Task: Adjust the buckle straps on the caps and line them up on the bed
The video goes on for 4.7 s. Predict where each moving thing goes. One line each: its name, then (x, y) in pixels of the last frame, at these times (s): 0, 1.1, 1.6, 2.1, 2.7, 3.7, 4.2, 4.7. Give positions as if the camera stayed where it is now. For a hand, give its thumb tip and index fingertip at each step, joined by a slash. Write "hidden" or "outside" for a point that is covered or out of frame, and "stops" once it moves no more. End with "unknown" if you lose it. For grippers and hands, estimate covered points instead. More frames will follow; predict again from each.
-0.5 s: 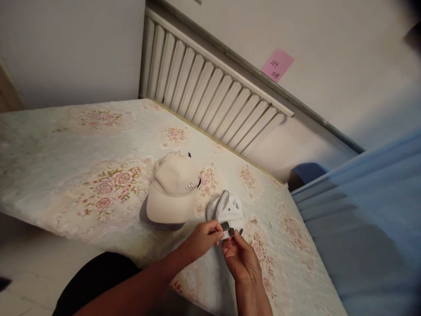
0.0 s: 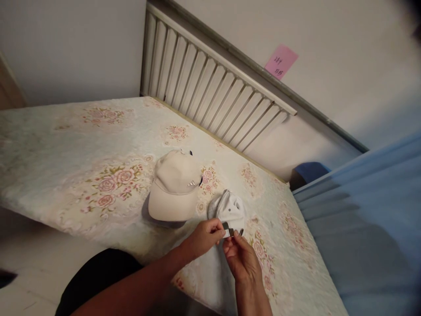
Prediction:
right hand: (232, 232)/(238, 232) (234, 236)/(240, 236) (229, 239)/(232, 235) (229, 240)/(232, 236) (228, 241)/(230, 239) (231, 237)/(228, 237) (231, 234)/(230, 242) (227, 235)/(226, 248)

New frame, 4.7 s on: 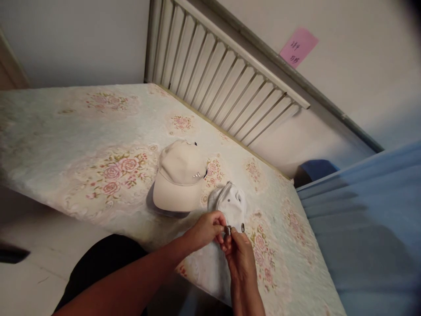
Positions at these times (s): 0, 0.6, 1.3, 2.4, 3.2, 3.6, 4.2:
right hand: (231, 227)/(230, 240) (232, 228)/(232, 241) (238, 233)/(236, 239) (235, 237)/(237, 237) (244, 231)/(244, 236) stops

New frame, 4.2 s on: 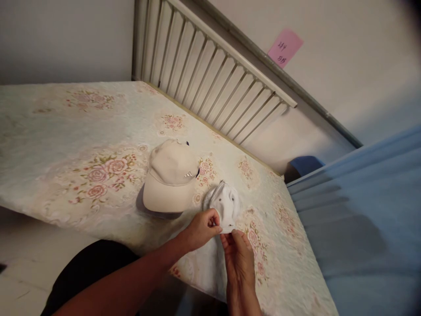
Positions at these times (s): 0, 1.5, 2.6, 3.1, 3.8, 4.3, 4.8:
left hand: (220, 229)/(218, 226) (217, 228)/(216, 230) (218, 226)/(215, 226) (221, 230)/(217, 230) (222, 233)/(216, 234) (219, 235)/(213, 235) (214, 241)/(212, 239)
right hand: (233, 230)/(235, 234) (226, 232)/(231, 225) (225, 243)/(227, 226) (226, 237)/(228, 231) (227, 234)/(228, 227) (220, 236)/(224, 230) (215, 240)/(218, 234)

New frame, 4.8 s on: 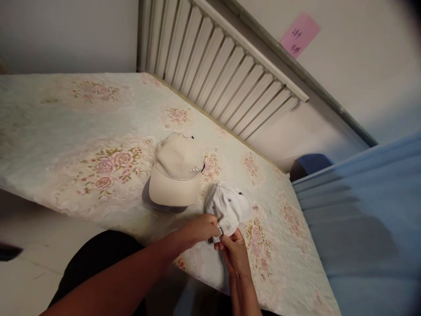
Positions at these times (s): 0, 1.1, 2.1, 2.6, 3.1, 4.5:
white baseball cap with navy logo: (229, 207) (228, 208) (227, 208) (226, 208) (227, 207) (247, 211)
left hand: (219, 236)/(218, 234) (220, 231)/(215, 228) (218, 234)/(218, 230) (218, 235)/(220, 231) (216, 230)/(219, 230) (228, 210)/(236, 213)
right hand: (220, 235)/(222, 229) (228, 235)/(229, 221) (219, 234)/(225, 232) (220, 232)/(223, 230) unknown

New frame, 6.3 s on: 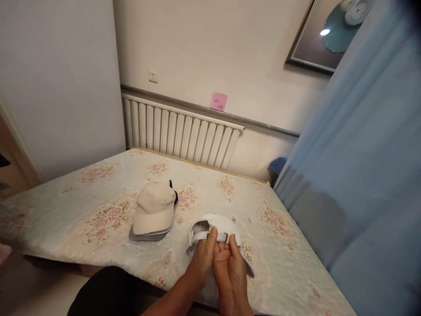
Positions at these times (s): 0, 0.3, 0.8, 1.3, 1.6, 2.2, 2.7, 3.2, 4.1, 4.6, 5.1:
white baseball cap with navy logo: (217, 231) (215, 229) (210, 227) (208, 222) (207, 221) (209, 225) (212, 234) (213, 252) (221, 262) (215, 259) (229, 235)
right hand: (231, 233)/(228, 228) (236, 232)/(233, 225) (228, 232)/(223, 224) (239, 235)/(239, 228) (235, 241)/(236, 230) (253, 243)/(239, 229) (254, 244)/(233, 234) (240, 252)/(226, 241) unknown

